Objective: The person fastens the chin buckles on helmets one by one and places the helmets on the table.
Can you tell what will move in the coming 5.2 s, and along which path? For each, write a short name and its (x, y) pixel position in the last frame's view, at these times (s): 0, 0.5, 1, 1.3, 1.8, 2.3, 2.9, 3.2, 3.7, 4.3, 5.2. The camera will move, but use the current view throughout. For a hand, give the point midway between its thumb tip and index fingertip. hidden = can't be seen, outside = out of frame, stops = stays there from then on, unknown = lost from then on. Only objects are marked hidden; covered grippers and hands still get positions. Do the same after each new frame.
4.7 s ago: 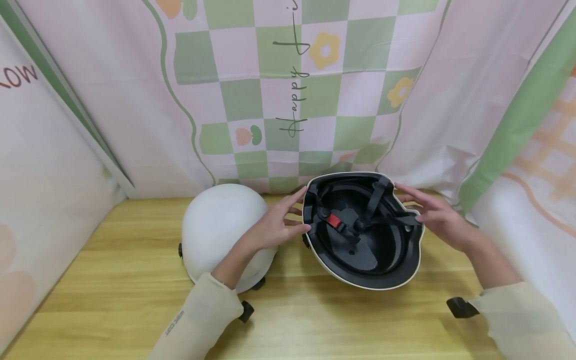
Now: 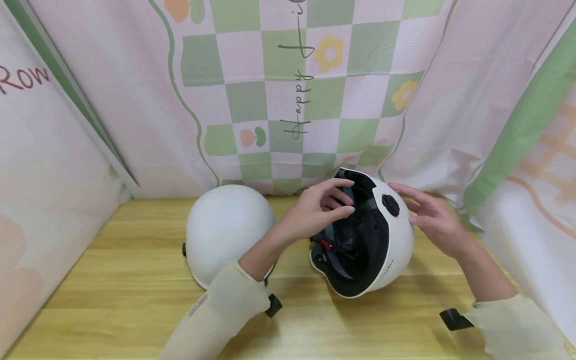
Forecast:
white helmet with black lining: (364, 233) (362, 230) (358, 228) (357, 227) (366, 218) (371, 216) (372, 219) (370, 222) (365, 226) (357, 231) (350, 235)
left hand: (366, 196) (386, 193) (386, 192) (381, 190) (354, 179) (339, 184) (338, 189) (342, 195) (349, 209) (341, 213) (334, 214)
right hand: (409, 200) (408, 201) (405, 201) (404, 199) (412, 196) (421, 199) (427, 209) (425, 213) (420, 221) (413, 222) (408, 221)

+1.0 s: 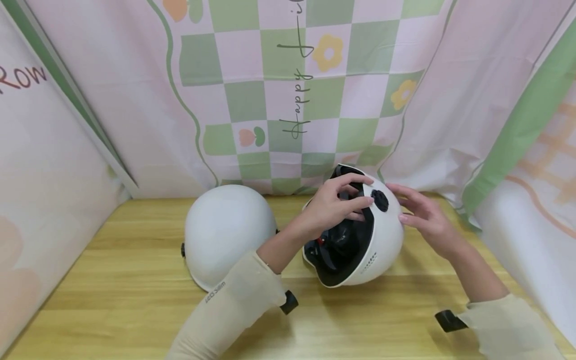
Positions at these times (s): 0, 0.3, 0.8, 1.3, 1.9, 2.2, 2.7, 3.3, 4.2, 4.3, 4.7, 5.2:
white helmet with black lining: (357, 228) (357, 227) (366, 218) (370, 216) (371, 219) (369, 222) (364, 226) (356, 231) (350, 235) stops
left hand: (385, 192) (381, 190) (353, 179) (339, 184) (337, 189) (342, 195) (348, 208) (341, 213) (333, 214) (333, 215) (331, 217) (329, 219)
right hand: (404, 201) (403, 199) (411, 196) (420, 199) (426, 208) (425, 213) (419, 221) (412, 222) (407, 221) (406, 221) (403, 220) (401, 221)

